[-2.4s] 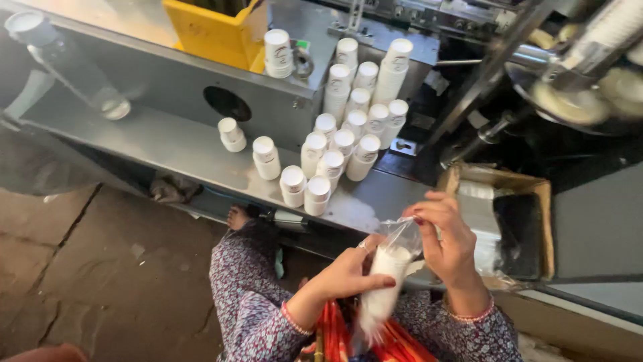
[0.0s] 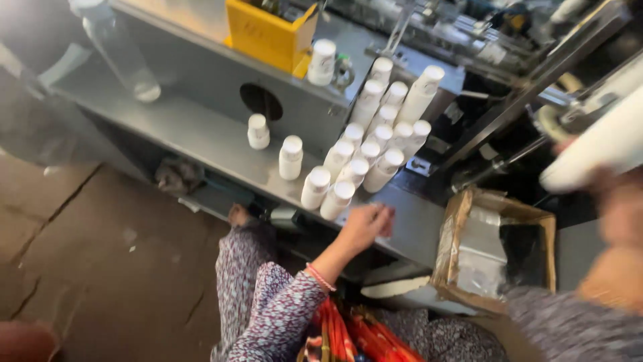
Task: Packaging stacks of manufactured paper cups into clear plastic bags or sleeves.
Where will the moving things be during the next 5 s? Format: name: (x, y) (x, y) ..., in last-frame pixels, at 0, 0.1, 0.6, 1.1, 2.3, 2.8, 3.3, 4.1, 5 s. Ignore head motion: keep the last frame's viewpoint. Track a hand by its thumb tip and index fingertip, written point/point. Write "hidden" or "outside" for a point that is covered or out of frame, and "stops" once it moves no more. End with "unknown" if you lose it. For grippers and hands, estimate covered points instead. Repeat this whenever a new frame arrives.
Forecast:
long white paper cup stack: (601, 146) (506, 192) (388, 219) (370, 218) (363, 196) (353, 223) (350, 220) (363, 192) (363, 192)
left hand: (388, 211)/(389, 220) (364, 200)/(378, 204) (342, 243)/(330, 225) (360, 243)/(348, 219) (345, 227)/(345, 242) (344, 237)/(341, 246) (365, 238)/(360, 252) (389, 249)/(383, 245) (386, 250)/(383, 245)
right hand: (548, 209)/(565, 164) (477, 232)/(490, 196) (447, 222)/(449, 204) (374, 239)/(379, 205) (370, 216)/(381, 191) (359, 247)/(368, 230) (376, 240)/(380, 211) (420, 89)/(440, 68) (399, 120)/(413, 99)

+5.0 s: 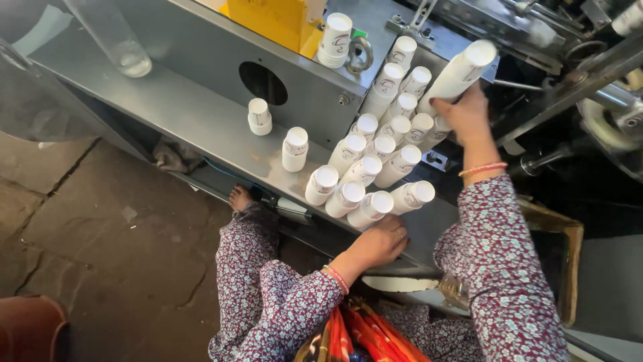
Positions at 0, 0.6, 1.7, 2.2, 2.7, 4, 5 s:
tall white paper cup stack: (455, 78) (412, 237) (416, 217) (404, 192) stops
short white paper cup stack: (294, 149) (294, 149) (294, 149) (294, 149) (298, 146) (399, 221) (387, 216)
left hand: (406, 243)/(402, 237) (376, 255)/(375, 252) (392, 230)/(388, 239) (349, 228)/(350, 228) (302, 164)/(285, 146) (383, 235)/(379, 240) unknown
right hand: (433, 100)/(452, 77) (394, 248)/(402, 226) (416, 228)/(430, 206) (405, 239)/(418, 223) (392, 237)/(409, 226) (396, 234)/(410, 211) (392, 78)/(413, 54)

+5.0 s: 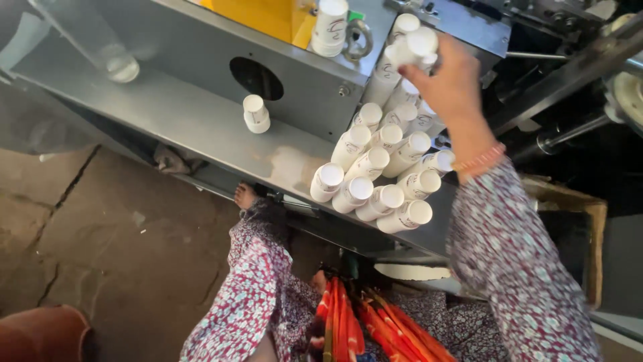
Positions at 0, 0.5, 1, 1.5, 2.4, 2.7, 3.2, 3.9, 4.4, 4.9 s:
short white paper cup stack: (405, 216) (405, 216) (405, 216) (405, 216) (405, 216) (405, 216) (405, 216) (396, 273) (441, 316) (515, 324)
clear plastic bag: hidden hidden (492, 241) (496, 293) (485, 326) (453, 307) (438, 296) (399, 292) (438, 310) (512, 323)
right hand: (399, 70)/(421, 41) (421, 144)/(430, 125) (495, 221)/(495, 218) (517, 281)/(520, 274) (483, 291)/(456, 271) (455, 280)/(442, 283) (430, 246)/(430, 248) (413, 236)/(415, 233) (457, 301)/(455, 292) (524, 339)/(531, 330)

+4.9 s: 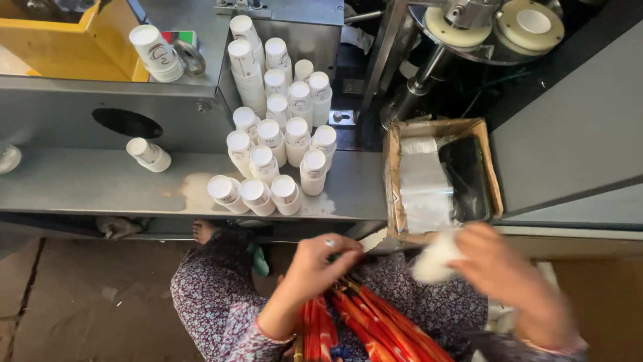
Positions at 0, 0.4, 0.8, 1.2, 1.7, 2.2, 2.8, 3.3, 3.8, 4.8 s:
tall white paper cup stack: (312, 171) (312, 171) (312, 171) (312, 171) (306, 176) (300, 202) (300, 202) (300, 202) (321, 214) (362, 296)
clear plastic bag: hidden hidden (422, 197) (379, 229) (348, 252) (347, 254) (357, 281) (350, 244) (325, 213) (361, 293)
left hand: (355, 254)/(358, 248) (351, 245)/(353, 242) (339, 244)/(342, 243) (360, 228)/(364, 225) (337, 249)/(328, 253) (332, 253)/(343, 231) (325, 249)/(328, 250) (343, 274)/(342, 267) (300, 223)/(302, 222) (369, 276)/(359, 265)
right hand: (449, 268)/(455, 258) (445, 183)/(444, 172) (420, 179)/(423, 176) (389, 244)/(386, 241) (318, 180)/(315, 166) (344, 232)/(337, 219) (357, 249)/(356, 256) (338, 215)/(342, 218) (338, 203)/(333, 196) (375, 294)/(381, 277)

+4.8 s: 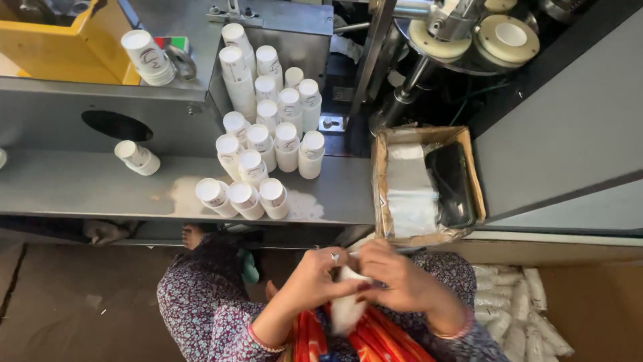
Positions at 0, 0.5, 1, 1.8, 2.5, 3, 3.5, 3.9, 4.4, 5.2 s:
long white paper cup stack: (311, 155) (311, 155) (311, 155) (311, 155) (303, 189) (294, 209) (294, 209) (294, 209) (317, 244) (327, 300)
clear plastic bag: hidden hidden (405, 195) (343, 259) (345, 278) (324, 286) (338, 282) (337, 240) (322, 241) (329, 295)
clear plastic bag: hidden hidden hidden hidden hidden hidden hidden (295, 307) (305, 299) (301, 324)
left hand: (357, 279)/(347, 268) (333, 244)/(337, 244) (325, 238)/(329, 239) (292, 238)/(302, 236) (303, 266)/(315, 254) (308, 253)/(314, 229) (327, 266)/(320, 267) (296, 229)/(303, 227) (297, 237)/(299, 236) (339, 276)/(336, 267)
right hand: (362, 297)/(367, 280) (434, 193)/(431, 186) (407, 180)/(410, 177) (366, 247)/(365, 243) (308, 189)/(312, 172) (321, 263)/(317, 249) (328, 251)/(330, 251) (328, 196)/(328, 196) (322, 218)/(318, 216) (336, 268)/(341, 258)

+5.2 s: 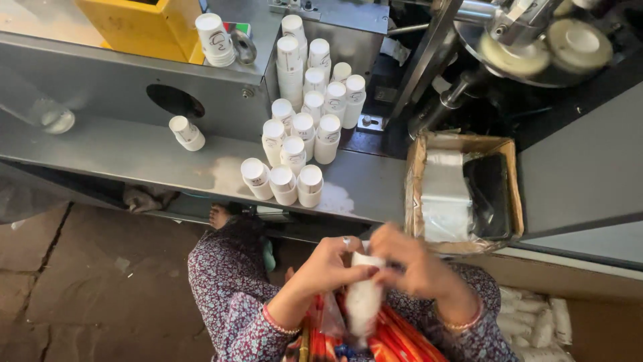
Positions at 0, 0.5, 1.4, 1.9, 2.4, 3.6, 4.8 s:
white paper cup stack: (327, 138) (327, 138) (331, 196) (326, 199) (326, 199) (326, 199) (368, 295)
clear plastic bag: (332, 314) (328, 299) (320, 307) (328, 284) (367, 291) (398, 273) (373, 276)
left hand: (375, 272)/(371, 264) (352, 241)/(356, 242) (350, 251)/(350, 249) (327, 232)/(322, 233) (333, 249)/(340, 240) (355, 264)/(356, 260) (371, 272)/(375, 257)
right hand: (375, 264)/(381, 255) (511, 278)/(518, 268) (342, 203)/(349, 183) (344, 274)/(341, 273) (373, 268)/(373, 277) (360, 227)/(361, 227) (384, 229)/(390, 224)

